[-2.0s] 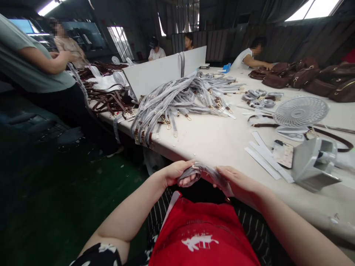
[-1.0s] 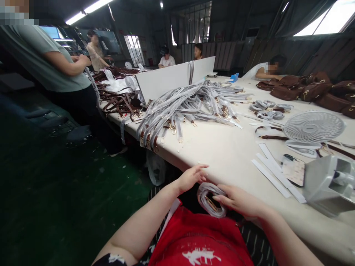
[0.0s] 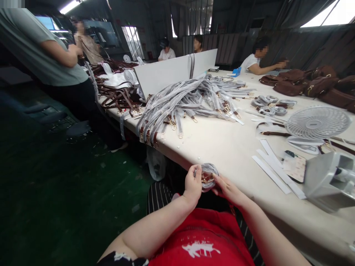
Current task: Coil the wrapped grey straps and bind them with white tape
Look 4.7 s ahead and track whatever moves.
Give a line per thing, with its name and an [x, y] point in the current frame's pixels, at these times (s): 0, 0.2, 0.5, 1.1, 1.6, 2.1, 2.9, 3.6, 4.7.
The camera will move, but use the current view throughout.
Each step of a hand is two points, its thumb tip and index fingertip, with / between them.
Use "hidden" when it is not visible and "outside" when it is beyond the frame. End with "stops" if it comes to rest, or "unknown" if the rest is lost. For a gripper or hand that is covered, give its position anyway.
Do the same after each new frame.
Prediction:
grey wrapped strap with gold clasps: [207, 177] [217, 206] [215, 225] [212, 220] stops
white paper strip: [272, 154] [272, 154] [272, 154] [272, 154] [272, 154] [272, 154] [272, 154] [298, 154] [220, 207]
left hand: [200, 165]/[202, 168] [214, 187]/[212, 188] [215, 206]/[217, 210] [216, 208]/[213, 209] [215, 206]/[213, 209] [216, 211]/[216, 212] [217, 207]/[217, 212] [215, 201]/[217, 212] [215, 203]/[220, 209]
right hand: [214, 175]/[212, 186] [219, 194]/[220, 205] [221, 221]/[218, 220] [210, 219]/[218, 220] [217, 211]/[219, 220] [213, 216]/[217, 220] [267, 171]/[267, 174] [295, 167]/[293, 163] [222, 217]/[225, 225]

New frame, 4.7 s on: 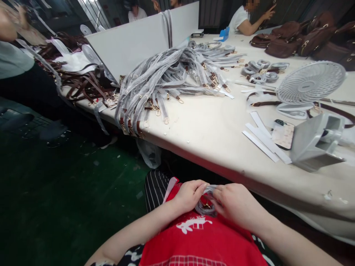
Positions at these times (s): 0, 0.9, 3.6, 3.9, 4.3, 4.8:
grey wrapped strap with gold clasps: [207, 201] [211, 206] hidden [207, 180] [210, 184] [214, 186]
white paper strip: [211, 188] [212, 187] hidden [212, 185] [213, 187] [218, 191]
left hand: [206, 185]/[212, 188] [213, 190]/[211, 196] unknown
right hand: [213, 196]/[217, 202] [210, 179]/[212, 187] unknown

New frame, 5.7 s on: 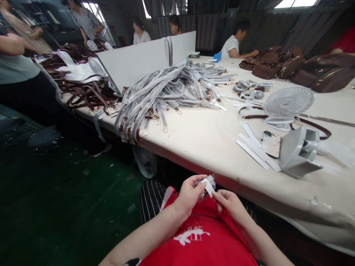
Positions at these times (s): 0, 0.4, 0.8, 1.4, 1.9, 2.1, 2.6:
grey wrapped strap with gold clasps: [206, 188] [207, 190] [211, 204] [214, 206] [212, 195] [217, 201] [213, 200]
white paper strip: [209, 187] [204, 185] [210, 196] [212, 193] [211, 195] [214, 201] [212, 197]
left hand: [210, 183]/[208, 178] [212, 190]/[207, 182] [218, 199]/[211, 191] [212, 197]/[215, 195] [204, 193]/[209, 180] [207, 199]/[214, 186] [206, 194]/[209, 176]
right hand: [213, 192]/[218, 205] [213, 201]/[208, 205] [221, 205]/[210, 183] [220, 205]/[212, 184] [219, 196]/[211, 191] [219, 184]/[214, 194] [212, 192]/[214, 198]

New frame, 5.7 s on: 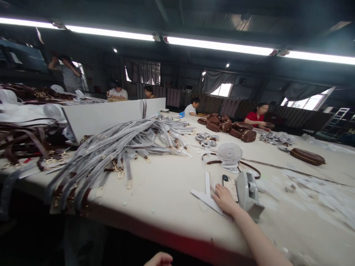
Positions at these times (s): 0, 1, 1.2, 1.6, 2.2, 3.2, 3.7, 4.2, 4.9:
right hand: [214, 194]/[213, 190] [232, 186]/[234, 183] [232, 186]/[233, 182] [232, 186]/[235, 182] [229, 186]/[235, 181] [234, 185]/[234, 182] [232, 186]/[232, 182] [234, 186]/[234, 181] [230, 187]/[235, 178]

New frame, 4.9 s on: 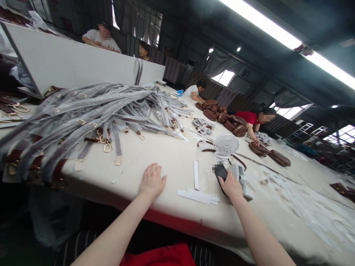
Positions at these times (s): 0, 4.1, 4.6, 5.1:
phone in patterned case: [221, 177] [221, 187] stops
grey wrapped strap with gold clasps: hidden hidden [180, 225] [160, 241]
left hand: [163, 176]/[160, 168] [163, 203]/[171, 205] [178, 265]/outside [152, 208]/[163, 209]

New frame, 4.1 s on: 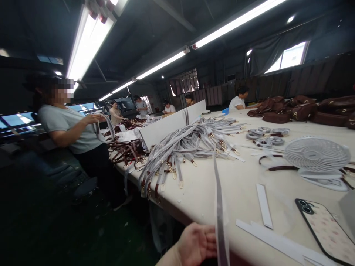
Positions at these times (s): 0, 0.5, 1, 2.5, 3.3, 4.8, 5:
grey wrapped strap with gold clasps: hidden [241, 262] outside outside outside outside outside
left hand: [209, 222]/[221, 229] outside [203, 226]/[215, 232] outside outside outside outside

